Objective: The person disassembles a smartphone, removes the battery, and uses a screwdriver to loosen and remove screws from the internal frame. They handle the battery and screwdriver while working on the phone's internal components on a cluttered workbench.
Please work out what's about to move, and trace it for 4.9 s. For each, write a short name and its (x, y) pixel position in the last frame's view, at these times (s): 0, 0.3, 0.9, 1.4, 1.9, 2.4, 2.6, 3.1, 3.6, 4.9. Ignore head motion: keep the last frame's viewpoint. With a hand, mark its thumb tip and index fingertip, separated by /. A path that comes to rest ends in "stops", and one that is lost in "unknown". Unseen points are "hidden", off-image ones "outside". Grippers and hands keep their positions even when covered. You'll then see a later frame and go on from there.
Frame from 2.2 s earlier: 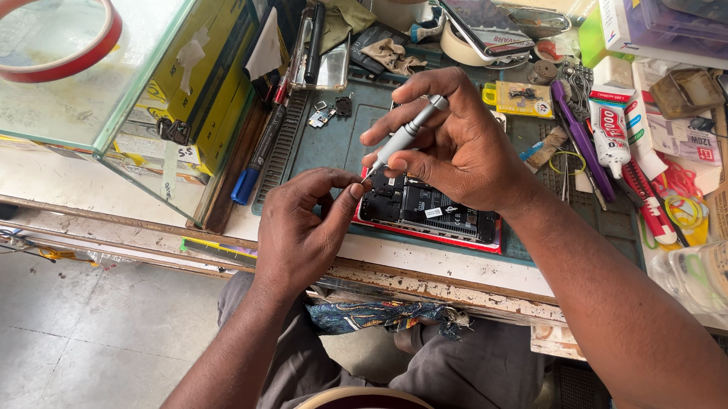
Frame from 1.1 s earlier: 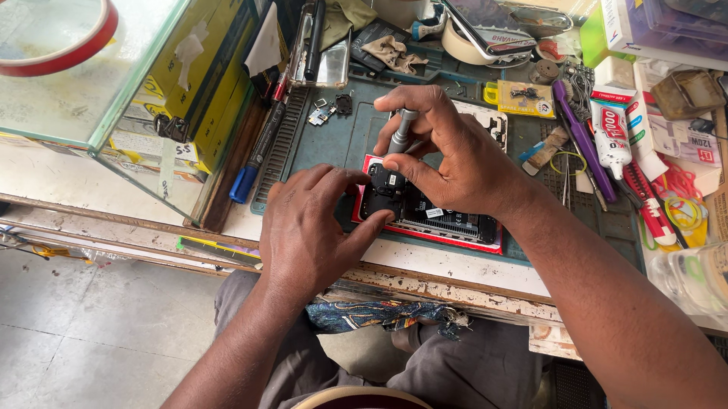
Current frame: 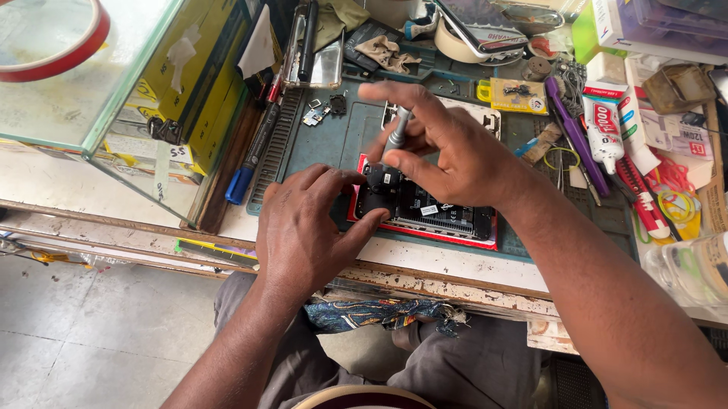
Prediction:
silver precision screwdriver: (397, 134) (397, 137) (409, 119) (422, 128) (424, 131) (421, 132) (422, 132) (411, 132) (405, 138) (517, 67)
left hand: (382, 219)/(355, 189) (380, 221)/(355, 188) (359, 250)/(341, 214) (330, 255)/(312, 219) (329, 255)/(313, 220) (337, 252)/(320, 217) (345, 248)/(329, 214) (367, 226)/(352, 193) (399, 225)/(372, 162) (399, 240)/(373, 151)
right hand: (382, 165)/(374, 96) (383, 170)/(370, 102) (395, 142)/(401, 89) (403, 150)/(411, 98) (404, 151)/(409, 99) (399, 152)/(403, 97) (402, 156)/(405, 98) (404, 156)/(389, 98) (384, 172)/(367, 102) (496, 72)/(521, 5)

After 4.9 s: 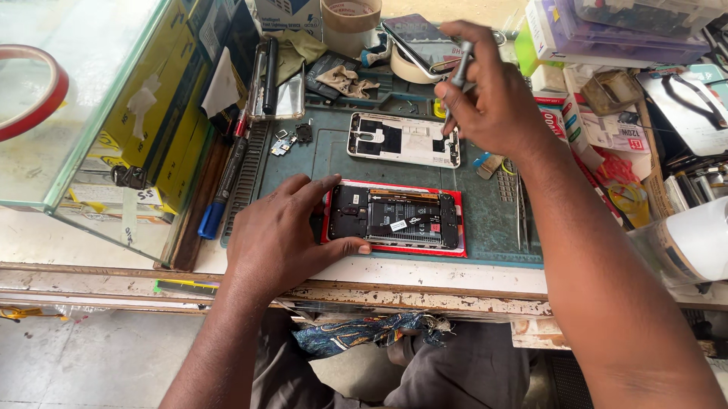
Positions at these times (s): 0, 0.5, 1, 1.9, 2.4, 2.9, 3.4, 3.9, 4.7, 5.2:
silver precision screwdriver: (458, 82) (446, 95) (436, 91) (439, 81) (447, 68) stops
left hand: (367, 257)/(335, 173) (369, 257)/(335, 176) (367, 230)/(342, 165) (407, 146)/(408, 137) (403, 114)/(401, 121) (394, 89)/(399, 103) (392, 87)/(399, 113) (396, 94)/(399, 117) (397, 97)/(397, 121) (401, 105)/(396, 119)
right hand: (440, 88)/(452, 27) (427, 116)/(425, 61) (412, 106)/(420, 45) (417, 90)/(437, 36) (429, 78)/(464, 19) (431, 77)/(483, 14) (433, 73)/(488, 10) (430, 75)/(482, 13) (425, 78)/(477, 11) (422, 80)/(481, 14)

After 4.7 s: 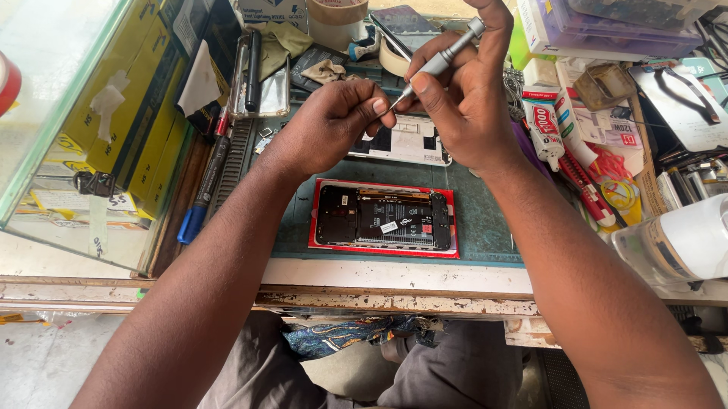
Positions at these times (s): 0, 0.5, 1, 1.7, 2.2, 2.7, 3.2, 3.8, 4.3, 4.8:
silver precision screwdriver: (436, 66) (436, 64) (439, 63) (520, 146) (501, 154) (500, 154) (486, 168) (477, 182) stops
left hand: (386, 98)/(387, 123) (390, 106)/(385, 120) (390, 99)/(389, 120) (370, 189)/(353, 167) (351, 137)/(332, 124) (360, 153)/(342, 139) (369, 202)/(349, 169) (368, 206)/(350, 177) stops
right hand: (416, 78)/(473, 5) (413, 80)/(476, 7) (418, 76)/(477, 0) (508, 154)/(553, 89) (484, 168)/(506, 104) (485, 166)/(504, 104) (470, 191)/(479, 136) (474, 196)/(470, 153) (471, 195)/(465, 150) (468, 200)/(468, 149)

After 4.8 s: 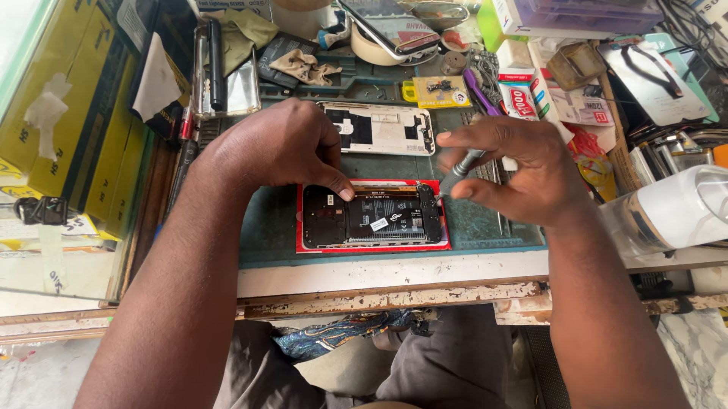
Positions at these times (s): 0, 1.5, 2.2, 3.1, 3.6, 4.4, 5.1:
silver precision screwdriver: (456, 173) (460, 171) (463, 166) (465, 113) (463, 116) (449, 125) (452, 124)
left hand: (347, 202)/(326, 173) (348, 198)/(330, 172) (347, 198)/(331, 171) (361, 172)/(336, 153) (375, 162)/(356, 144) (387, 151)/(391, 143) (388, 151)/(394, 142)
right hand: (452, 190)/(450, 138) (448, 191)/(439, 136) (448, 191)/(444, 137) (464, 124)/(470, 92) (461, 126)/(477, 91) (448, 136)/(466, 104) (453, 136)/(470, 103)

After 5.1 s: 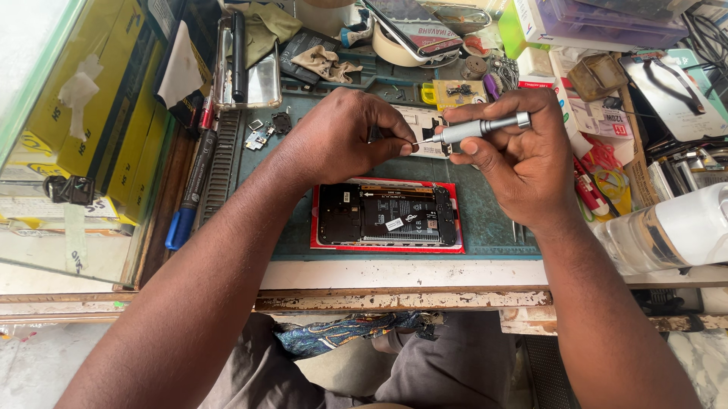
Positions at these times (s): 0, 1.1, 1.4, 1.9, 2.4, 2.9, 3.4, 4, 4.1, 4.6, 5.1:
silver precision screwdriver: (472, 128) (477, 129) (484, 128) (485, 126) (488, 125) (487, 128) (481, 131) (481, 133) (480, 133) (485, 131) (479, 159)
left hand: (405, 152)/(410, 143) (410, 155)/(414, 148) (411, 152)/(419, 144) (412, 150)/(419, 143) (416, 153)/(420, 146) (416, 154)/(418, 150) (413, 154)/(418, 149) (414, 154)/(418, 150) (411, 154)/(418, 149) (411, 156)/(416, 151) (391, 183)/(393, 173)
right hand: (472, 140)/(492, 108) (478, 137)/(503, 105) (483, 139)/(508, 103) (486, 137)/(511, 102) (488, 136)/(513, 100) (488, 136)/(511, 100) (480, 143)/(503, 102) (482, 146)/(506, 104) (481, 149)/(504, 106) (483, 139)/(514, 93) (473, 172)/(480, 123)

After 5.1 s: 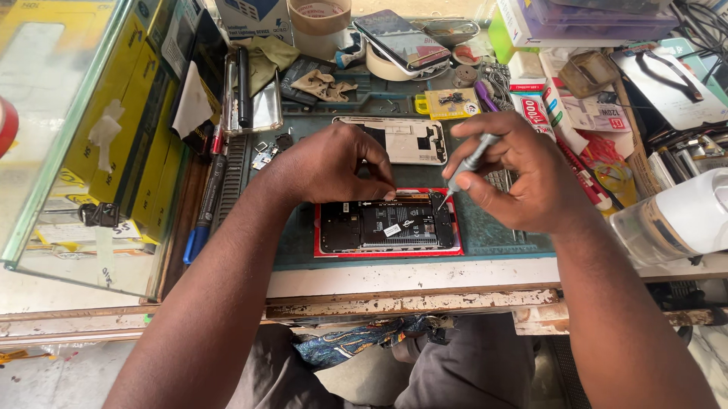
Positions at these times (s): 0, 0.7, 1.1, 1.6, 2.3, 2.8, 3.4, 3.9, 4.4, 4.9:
silver precision screwdriver: (466, 167) (460, 175) (463, 179) (462, 180) (464, 177) (460, 179) (454, 182) (453, 184) (453, 180) (472, 155)
right hand: (463, 180)/(463, 133) (449, 192)/(446, 152) (445, 201)/(437, 154) (452, 200)/(439, 142) (449, 198)/(437, 145) (445, 205)/(431, 149) (451, 204)/(435, 146) (453, 204)/(438, 144) (449, 203)/(432, 143) (449, 167)/(465, 107)

